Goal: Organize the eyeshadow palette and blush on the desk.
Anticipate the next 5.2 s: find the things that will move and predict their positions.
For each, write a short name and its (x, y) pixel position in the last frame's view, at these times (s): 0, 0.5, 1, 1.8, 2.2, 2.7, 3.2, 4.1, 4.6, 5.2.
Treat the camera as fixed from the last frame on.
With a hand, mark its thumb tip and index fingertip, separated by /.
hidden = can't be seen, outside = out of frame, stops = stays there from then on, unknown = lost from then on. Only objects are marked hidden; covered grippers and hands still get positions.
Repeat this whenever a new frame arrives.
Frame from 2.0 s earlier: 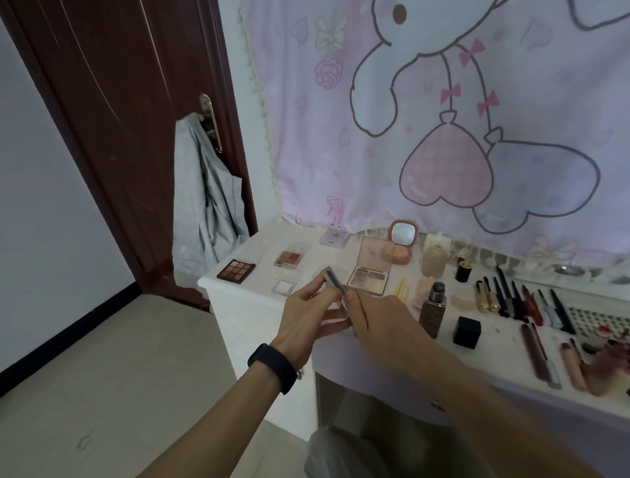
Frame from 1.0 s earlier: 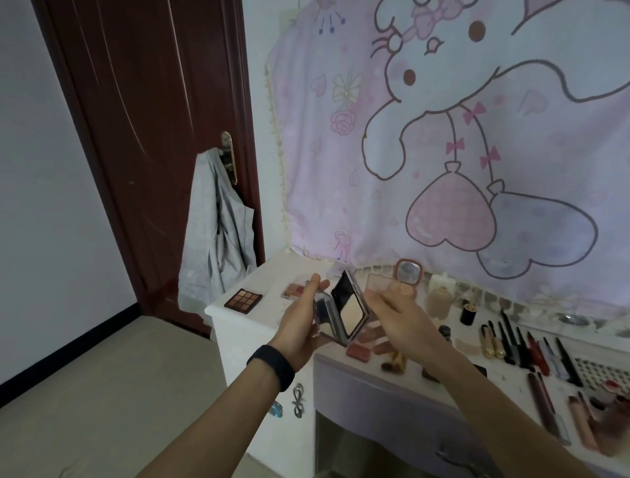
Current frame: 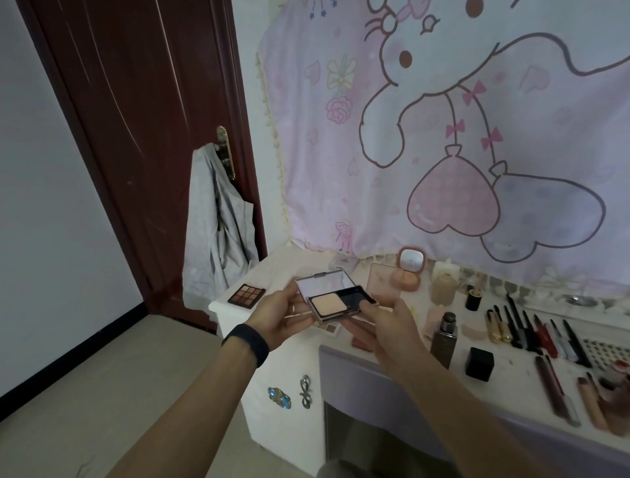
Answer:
silver mirrored compact with black interior: (334, 296) (347, 300) (330, 291) (307, 255) (276, 213) (291, 242) (292, 251) (285, 251) stops
white square powder compact: (344, 262) (344, 262) (344, 262) (344, 262) (344, 262) (344, 262) (344, 262) (346, 261) (333, 235) (343, 249)
left hand: (299, 284)/(313, 293) (323, 275)/(327, 295) (351, 299)/(332, 302) (311, 281)/(308, 267) (288, 221)/(284, 210) (305, 248)/(284, 246) (301, 260)/(282, 259) (354, 268)/(333, 252) (341, 238)/(325, 237) (351, 262)/(345, 229)
right hand: (359, 305)/(366, 297) (361, 314)/(360, 299) (333, 322)/(334, 299) (318, 249)/(301, 248) (339, 263)/(336, 267) (328, 279)/(331, 284) (324, 280)/(331, 282) (325, 280)/(332, 285) (326, 279)/(332, 280) (348, 254)/(349, 259)

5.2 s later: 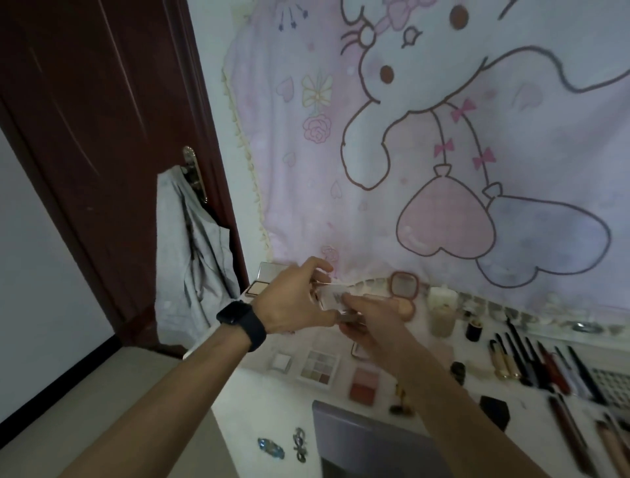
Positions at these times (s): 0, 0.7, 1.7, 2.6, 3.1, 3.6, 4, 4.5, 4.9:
white square powder compact: (335, 301) (361, 375) (369, 396) (368, 409) (352, 402) (338, 377) (334, 371) stops
left hand: (346, 318)/(334, 271) (371, 405)/(368, 331) (378, 410)/(369, 348) (374, 423)/(367, 368) (349, 387)/(359, 380) (326, 358)/(348, 377) (314, 359)/(345, 369) (307, 351)/(322, 361) (326, 388)/(314, 356)
right hand: (339, 298)/(341, 306) (363, 367)/(354, 358) (374, 378)/(360, 366) (366, 433)/(356, 371) (348, 398)/(344, 367) (362, 368)/(353, 355) (362, 339)/(357, 346) (364, 326)/(375, 365) (363, 333)/(367, 371)

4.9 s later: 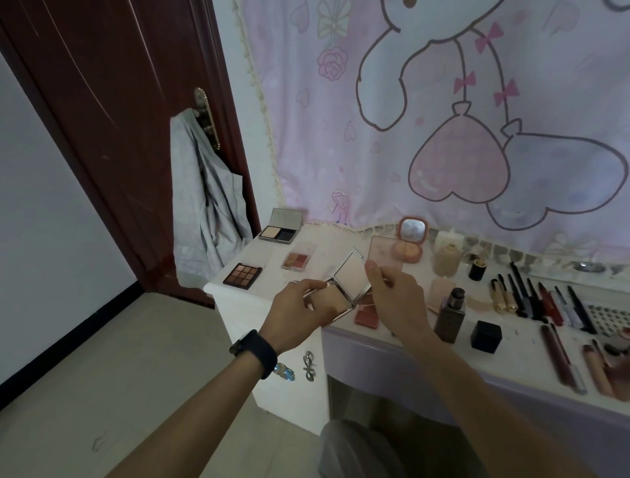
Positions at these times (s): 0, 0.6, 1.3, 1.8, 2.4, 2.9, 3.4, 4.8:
white square powder compact: (341, 287) (347, 287) (344, 280) (334, 238) (329, 205) (339, 220) (337, 222) (334, 221)
left hand: (334, 308)/(324, 282) (339, 306)/(326, 282) (338, 316)/(330, 268) (334, 271)/(327, 246) (338, 224)/(326, 230) (347, 234)/(327, 232) (344, 242)/(325, 235) (330, 225)/(320, 216)
right hand: (370, 260)/(372, 293) (377, 262)/(377, 296) (368, 255)/(362, 281) (349, 220)/(341, 225) (347, 248)/(345, 249) (336, 250)/(343, 259) (334, 251)/(342, 258) (338, 249)/(344, 253)

